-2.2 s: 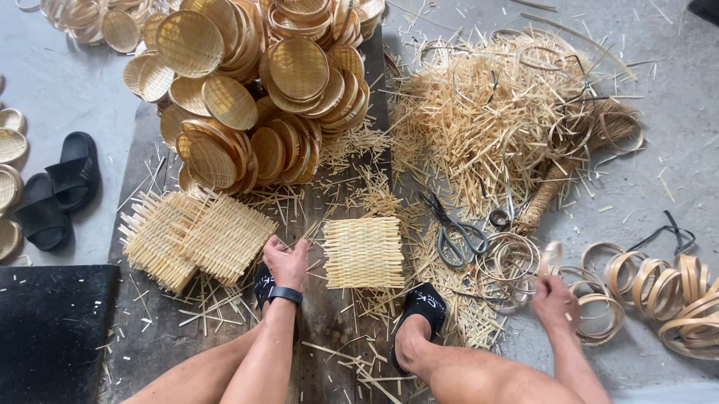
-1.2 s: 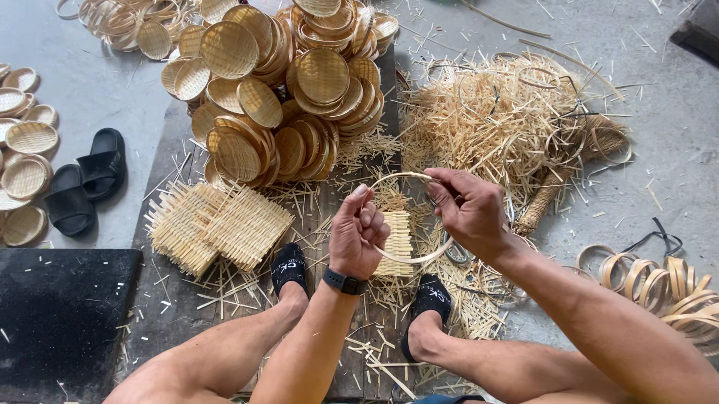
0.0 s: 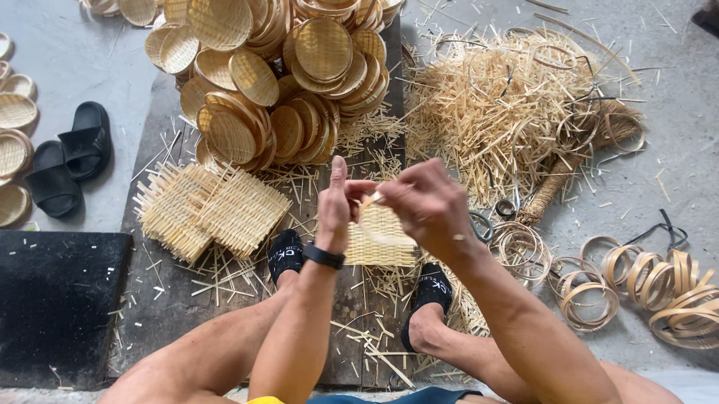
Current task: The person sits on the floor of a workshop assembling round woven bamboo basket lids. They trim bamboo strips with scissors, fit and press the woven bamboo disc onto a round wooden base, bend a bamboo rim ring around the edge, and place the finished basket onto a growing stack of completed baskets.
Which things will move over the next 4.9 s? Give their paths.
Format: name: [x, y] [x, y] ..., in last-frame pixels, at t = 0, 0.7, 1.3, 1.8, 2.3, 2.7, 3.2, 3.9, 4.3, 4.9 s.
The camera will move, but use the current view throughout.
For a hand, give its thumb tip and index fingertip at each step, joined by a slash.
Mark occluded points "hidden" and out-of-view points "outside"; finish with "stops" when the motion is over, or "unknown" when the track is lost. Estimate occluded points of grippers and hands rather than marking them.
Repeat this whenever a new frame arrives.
bamboo rim ring: [388, 219] [362, 201] [382, 209] [392, 198] [386, 188] [389, 184] [387, 188] [388, 188] [389, 183] [394, 185]
woven bamboo mat: [380, 236] [380, 236] [380, 236] [380, 236] [380, 236] [380, 236] [380, 236] [380, 236] [391, 183] [394, 183]
left hand: [334, 164]/[368, 189] [323, 171]/[334, 185] [370, 172]/[358, 187] [373, 170]/[370, 184] [367, 183]/[366, 181] [373, 175]/[371, 173] [372, 181]/[369, 178] [374, 180]/[371, 178] [383, 170]/[382, 164] [394, 162]/[396, 162]
right hand: [379, 197]/[381, 194] [385, 182]/[385, 178] [395, 169]/[408, 190] [409, 168]/[415, 183] [403, 182]/[403, 178] [403, 178]/[404, 176] [402, 183]/[402, 182] [402, 182]/[404, 180] [402, 181]/[405, 193] [386, 200]/[385, 209]

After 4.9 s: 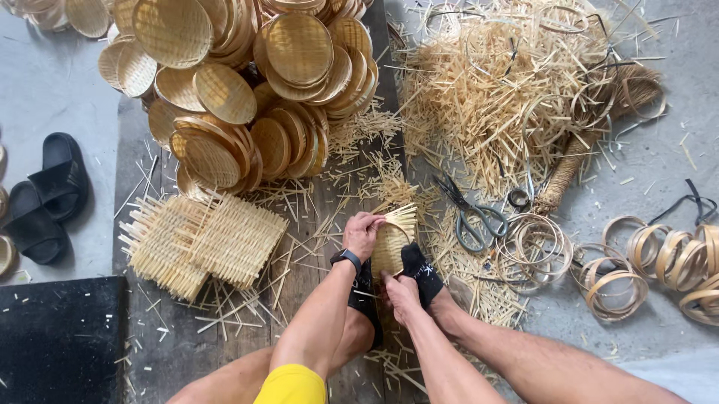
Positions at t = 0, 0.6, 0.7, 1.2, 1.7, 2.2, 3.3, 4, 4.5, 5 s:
large metal scissors: [469, 211] [469, 211] [469, 211] [469, 211] [469, 211] [469, 211] [466, 251] [404, 245] [418, 243] [426, 242]
left hand: [384, 212]/[388, 210] [384, 212]/[383, 213] [385, 212]/[383, 214] [386, 209]/[378, 208] [362, 223]/[360, 222] [384, 231]/[374, 213] [385, 250]/[400, 220] [390, 264]/[386, 231] [394, 255]/[378, 219] [377, 257]/[384, 222]
right hand: [380, 266]/[379, 278] [382, 276]/[387, 292] [401, 237]/[408, 246] [398, 225]/[408, 225] [360, 218]/[374, 220] [530, 172]/[536, 164] [458, 251]/[478, 257] [443, 238]/[458, 231] [456, 235]/[460, 228] [449, 235]/[461, 226]

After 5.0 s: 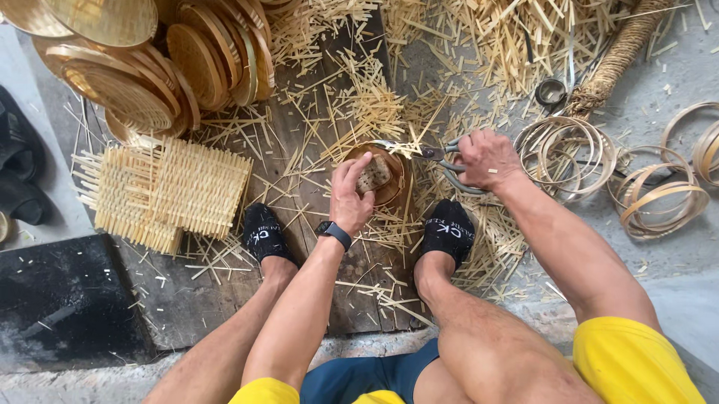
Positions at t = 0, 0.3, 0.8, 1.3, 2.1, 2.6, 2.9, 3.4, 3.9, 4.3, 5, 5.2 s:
bamboo rim ring: [373, 175] [366, 173] [368, 171] [366, 171] [363, 170] [362, 174] [361, 174] [368, 180] [369, 181] [368, 181] [364, 184] [370, 191]
large metal scissors: [436, 155] [430, 154] [424, 152] [423, 151] [423, 149] [427, 140] [443, 139] [419, 161] [427, 168] [429, 162] [438, 109] [438, 109]
round wooden base: [373, 175] [367, 174] [368, 172] [365, 172] [363, 172] [361, 176] [360, 176] [367, 182] [367, 183] [368, 183] [366, 201] [366, 201]
left hand: [367, 195]/[369, 157] [366, 195]/[367, 153] [387, 190]/[345, 153] [387, 192]/[356, 149] [366, 196]/[360, 156] [347, 201]/[371, 168] [367, 204]/[369, 165] [370, 211]/[382, 180] [372, 210]/[381, 181] [372, 212]/[380, 181] [354, 158]/[344, 151] [360, 163]/[356, 160]
right hand: [452, 160]/[468, 149] [455, 152]/[463, 146] [449, 152]/[458, 140] [450, 151]/[460, 144] [445, 152]/[460, 145] [453, 148]/[466, 146] [445, 161]/[474, 156] [447, 182]/[456, 159] [450, 186]/[461, 167] [458, 164]/[466, 160] [512, 111]/[522, 102] [527, 113]/[526, 95]

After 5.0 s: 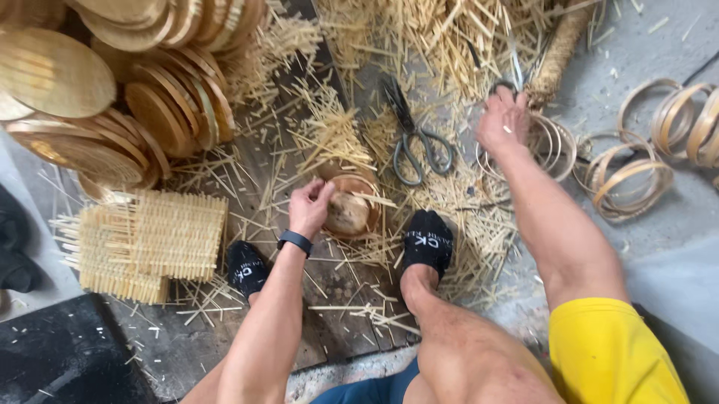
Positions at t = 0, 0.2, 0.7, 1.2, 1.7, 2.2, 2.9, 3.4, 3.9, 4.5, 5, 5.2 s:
bamboo rim ring: [349, 204] [356, 211] [339, 228] [352, 221] [350, 211] [344, 201] [345, 204] [344, 191] [328, 185] [284, 192] [242, 119] outside
woven bamboo mat: hidden hidden hidden hidden hidden hidden hidden [344, 191] [328, 185] [284, 192] [242, 119] outside
round wooden base: [349, 208] [349, 208] [349, 208] [349, 208] [349, 208] [349, 196] [349, 198] [357, 195] [346, 189] [375, 209] [377, 201] [376, 201]
small dark metal ring: [503, 90] [501, 87] [605, 394] hidden hidden hidden hidden hidden hidden hidden hidden hidden
left hand: [336, 181]/[326, 176] [341, 185]/[338, 183] [319, 200]/[318, 196] [343, 190]/[343, 182] [351, 183]/[350, 177] [331, 201]/[337, 196] [343, 213]/[340, 201] [339, 184]/[339, 178] [325, 167]/[330, 164] [242, 165]/[273, 171] [196, 106]/[209, 100] [214, 88]/[237, 96]
right hand: [475, 118]/[483, 108] [488, 118]/[484, 102] [587, 403]/[587, 397] [525, 283]/[530, 274] [371, 192]/[375, 184] [372, 183]/[376, 191] [370, 199]/[372, 205] [343, 204]/[359, 184] [340, 198]/[353, 191] [389, 199]/[373, 198] [390, 188]/[372, 191] [388, 190]/[371, 194]

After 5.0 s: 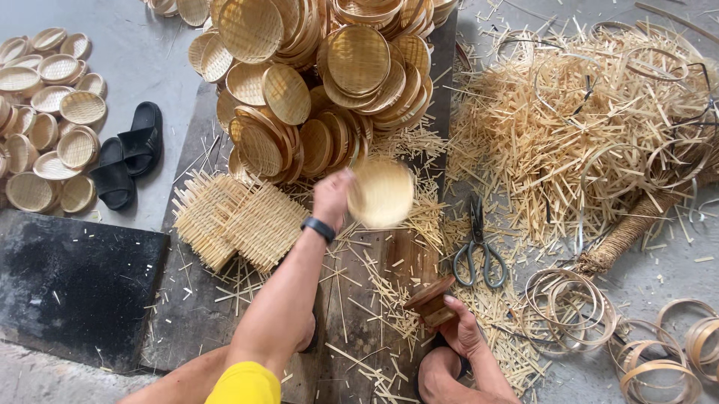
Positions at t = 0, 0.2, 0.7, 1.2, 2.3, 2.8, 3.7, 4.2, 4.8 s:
bamboo rim ring: [380, 193] [342, 51] stops
woven bamboo mat: [380, 193] [342, 51] stops
round wooden base: [433, 302] [432, 301] [405, 265] [394, 263] [394, 263] hidden hidden hidden hidden
woven bamboo mat: [265, 227] [265, 227] [265, 227] [270, 224] [307, 189] [397, 263] [394, 269] [402, 277] [402, 277]
bamboo rim ring: hidden hidden hidden hidden hidden hidden hidden [584, 331] [649, 348]
left hand: [352, 170]/[358, 170] [371, 166]/[378, 177] [388, 249]/[392, 248] [311, 248]/[277, 210] [301, 196]/[305, 201] [380, 268]/[360, 245] [366, 273]/[354, 263] [352, 248]/[325, 236] [379, 243]/[361, 220]
right hand: [449, 297]/[429, 292] [447, 297]/[426, 294] [438, 259]/[421, 260] [434, 296]/[432, 293] [444, 280]/[436, 280] [417, 272]/[421, 266] [413, 273]/[424, 266] [553, 350]/[563, 350] [641, 354]/[647, 347]

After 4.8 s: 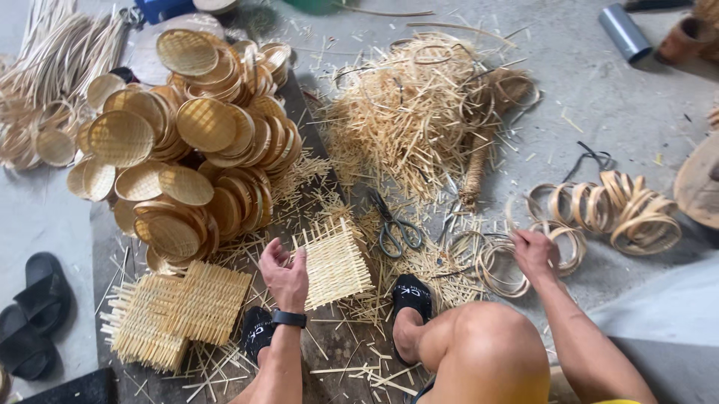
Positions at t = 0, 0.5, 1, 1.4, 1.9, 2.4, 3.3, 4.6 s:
bamboo rim ring: [515, 221] [385, 239] [390, 287] [384, 295] [325, 236] [345, 261] [330, 258] [336, 271]
left hand: [302, 247]/[281, 239] [340, 227]/[353, 221] [323, 230]/[354, 251] [301, 226]/[325, 266] [275, 228]/[302, 231] [307, 232]/[311, 244] [288, 244]/[297, 249] [310, 277]/[306, 277]
right hand: [512, 227]/[514, 221] [397, 216]/[384, 198] [353, 257]/[350, 245] [340, 260]/[336, 253] [333, 281]/[334, 279] [356, 219]/[362, 232] [353, 236]/[354, 237] [351, 255]/[352, 249]

